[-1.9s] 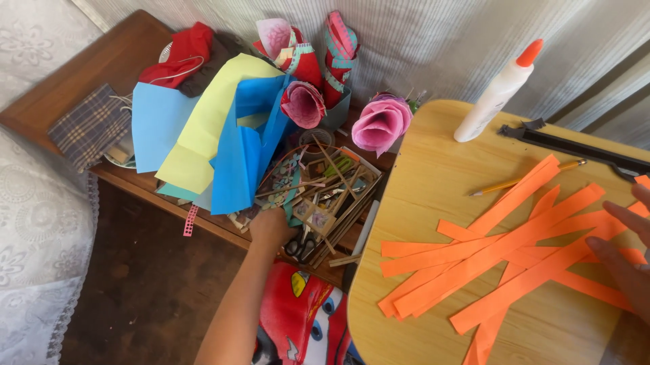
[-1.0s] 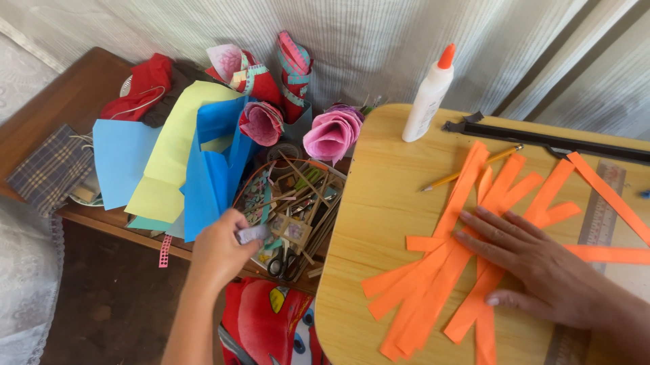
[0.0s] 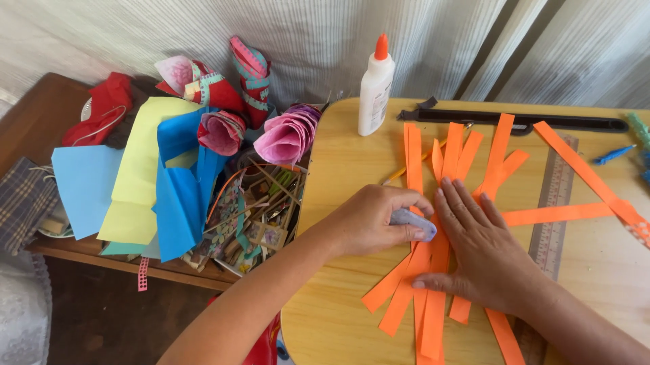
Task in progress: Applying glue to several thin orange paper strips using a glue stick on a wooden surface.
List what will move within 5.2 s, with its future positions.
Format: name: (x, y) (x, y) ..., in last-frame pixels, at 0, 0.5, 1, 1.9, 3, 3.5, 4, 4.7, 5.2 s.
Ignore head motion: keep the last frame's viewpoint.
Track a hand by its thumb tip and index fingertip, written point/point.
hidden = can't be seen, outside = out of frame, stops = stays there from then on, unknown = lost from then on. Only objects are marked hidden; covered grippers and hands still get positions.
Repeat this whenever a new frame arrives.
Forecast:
small lavender eraser-like stick: (413, 224) (409, 219) (422, 218) (420, 245) (465, 188) (463, 217) (466, 178) (443, 202) (408, 151)
pile of orange paper strips: (457, 238) (457, 238) (457, 238) (457, 238) (467, 222) (472, 217) (471, 216) (478, 220) (509, 225)
left hand: (421, 235)/(426, 217) (421, 233)/(415, 224) (437, 228)/(426, 217) (426, 260)/(424, 244) (465, 202)/(472, 184) (461, 224)/(471, 219) (462, 186)/(475, 168) (445, 207)/(443, 198) (412, 172)/(404, 151)
right hand: (415, 284)/(436, 191) (412, 283)/(437, 191) (419, 268)/(433, 191) (450, 235)/(432, 190) (413, 301)/(386, 264) (423, 302)/(389, 261) (420, 301)/(390, 260) (434, 294)/(451, 226) (466, 253)/(479, 218)

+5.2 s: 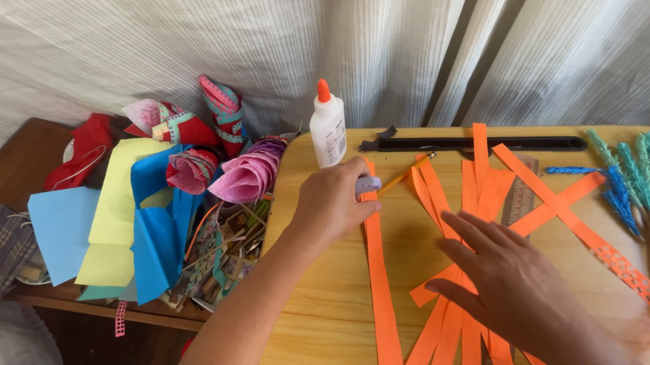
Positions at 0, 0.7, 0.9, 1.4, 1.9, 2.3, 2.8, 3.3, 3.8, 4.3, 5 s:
small lavender eraser-like stick: (367, 186) (361, 193) (385, 178) (482, 197) (389, 231) (386, 231) (392, 243) (392, 257) (409, 180) (396, 188) (394, 168)
yellow pencil: (394, 181) (395, 173) (430, 148) (571, 260) stops
stacked pair of orange paper strips: (378, 269) (382, 258) (387, 258) (392, 274) (402, 261) stops
pile of orange paper strips: (475, 253) (493, 251) stops
left hand: (372, 206)/(362, 185) (355, 200)/(351, 195) (389, 193)/(384, 187) (492, 214)/(488, 199) (397, 243)/(399, 233) (392, 247)/(386, 234) (395, 263)/(386, 248) (395, 270)/(394, 250) (399, 195)/(385, 195) (399, 207)/(388, 199) (398, 177)/(383, 180)
right hand: (429, 289)/(441, 251) (388, 343)/(371, 266) (385, 338)/(377, 259) (388, 329)/(389, 266) (395, 308)/(404, 215) (395, 317)/(405, 216) (395, 317)/(405, 216) (394, 319)/(404, 217) (396, 315)/(404, 233) (398, 315)/(395, 253) (397, 314)/(395, 254)

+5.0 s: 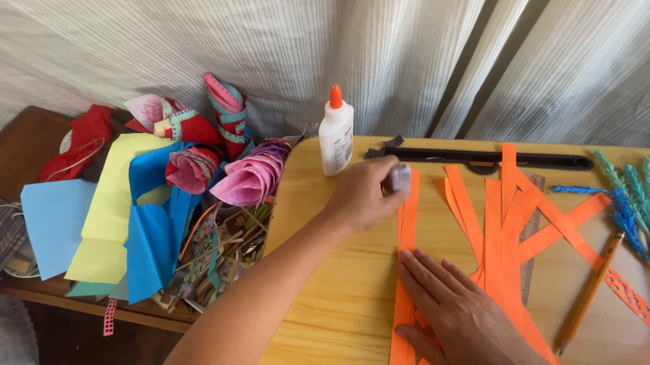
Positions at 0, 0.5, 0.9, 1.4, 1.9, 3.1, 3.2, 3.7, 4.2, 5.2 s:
small lavender eraser-like stick: (400, 179) (400, 198) (406, 195) (406, 163) (405, 153) (409, 180) (399, 158) (400, 155) (398, 152) (395, 152)
left hand: (404, 189)/(389, 191) (409, 215)/(394, 204) (414, 208)/(402, 199) (412, 176)/(412, 168) (413, 161)/(404, 164) (415, 196)/(403, 192) (411, 167)/(399, 167) (410, 160)/(399, 165) (407, 156)/(399, 160) (405, 154)/(397, 159)
right hand: (397, 329)/(397, 268) (396, 319)/(399, 253) (395, 319)/(398, 254) (395, 317)/(398, 253) (394, 319)/(397, 255) (395, 317)/(398, 255) (395, 317)/(399, 255) (393, 319)/(394, 256) (395, 321)/(400, 254) (393, 324)/(387, 260)

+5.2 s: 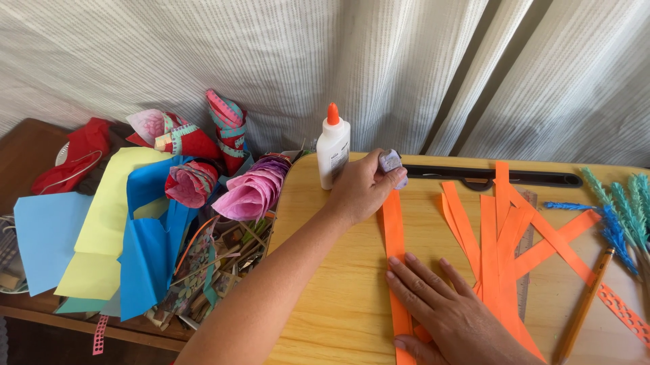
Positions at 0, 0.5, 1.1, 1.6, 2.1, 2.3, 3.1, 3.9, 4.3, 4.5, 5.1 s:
small lavender eraser-like stick: (393, 167) (401, 187) (408, 198) (405, 179) (401, 171) (405, 175) (402, 170) (406, 192) (404, 178) (402, 168) (410, 192)
left hand: (403, 170)/(395, 175) (411, 192)/(398, 194) (416, 203)/(397, 204) (412, 188)/(399, 190) (411, 177)/(403, 177) (413, 179)/(399, 183) (410, 179)/(403, 180) (413, 199)/(398, 199) (410, 185)/(397, 189) (410, 180)/(404, 175) (414, 199)/(397, 199)

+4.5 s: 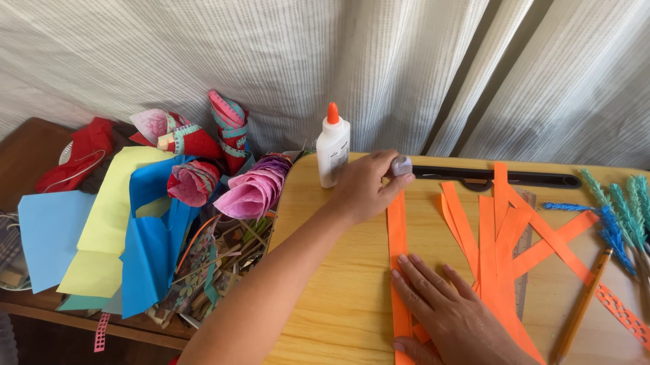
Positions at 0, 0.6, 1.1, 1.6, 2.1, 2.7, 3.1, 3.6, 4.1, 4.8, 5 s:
small lavender eraser-like stick: (401, 167) (409, 191) (403, 180) (407, 171) (411, 192) (400, 189) (399, 188) (417, 211) (425, 197) (420, 193) (410, 167)
stacked pair of orange paper strips: (399, 285) (399, 285) (399, 283) (406, 275) (409, 270) (408, 267) (409, 266) (407, 261) stops
left hand: (409, 179)/(403, 174) (413, 198)/(395, 198) (411, 172)/(401, 188) (406, 162)/(416, 161) (420, 193)/(410, 199) (408, 182)/(395, 195) (406, 183)/(393, 194) (424, 215)/(406, 216) (433, 206)/(404, 206) (426, 196)/(401, 199) (417, 173)/(403, 176)
right hand: (392, 338)/(391, 271) (390, 338)/(390, 271) (391, 338)/(390, 272) (399, 308)/(398, 247) (409, 301)/(419, 230) (460, 315)/(436, 287) (445, 329)/(432, 297) (418, 361)/(391, 317) stops

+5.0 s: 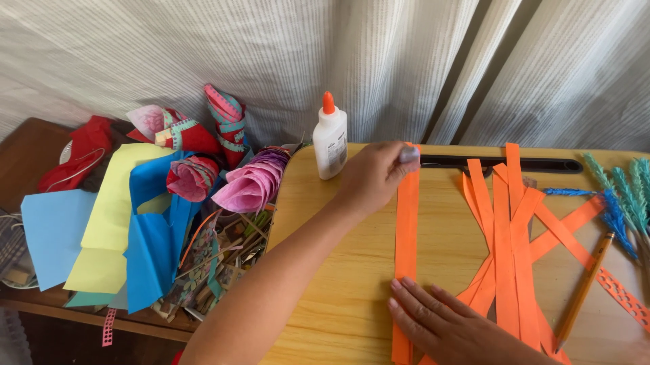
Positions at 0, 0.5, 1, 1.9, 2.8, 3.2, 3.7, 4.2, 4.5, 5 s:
small lavender eraser-like stick: (408, 156) (414, 218) (410, 215) (407, 251) (416, 258) (418, 254) (414, 282) (381, 255) (384, 244) (403, 247)
stacked pair of orange paper strips: (406, 251) (406, 251) (399, 243) (397, 237) (397, 237) (397, 237) (397, 237) (397, 237) (396, 225) (393, 225)
left hand: (415, 162)/(401, 165) (416, 231)/(409, 225) (409, 222)/(416, 204) (405, 261)/(396, 256) (404, 267)/(398, 262) (403, 264)/(400, 258) (400, 288)/(395, 283) (388, 273)/(373, 267) (387, 265)/(370, 255) (407, 263)/(392, 253)
right hand: (420, 344)/(390, 305) (445, 212)/(409, 194) (416, 216)/(397, 203) (411, 216)/(402, 197) (410, 219)/(403, 198) (412, 217)/(402, 197) (409, 219)/(404, 198) (413, 211)/(405, 188) (401, 227)/(394, 210) (401, 229)/(394, 211)

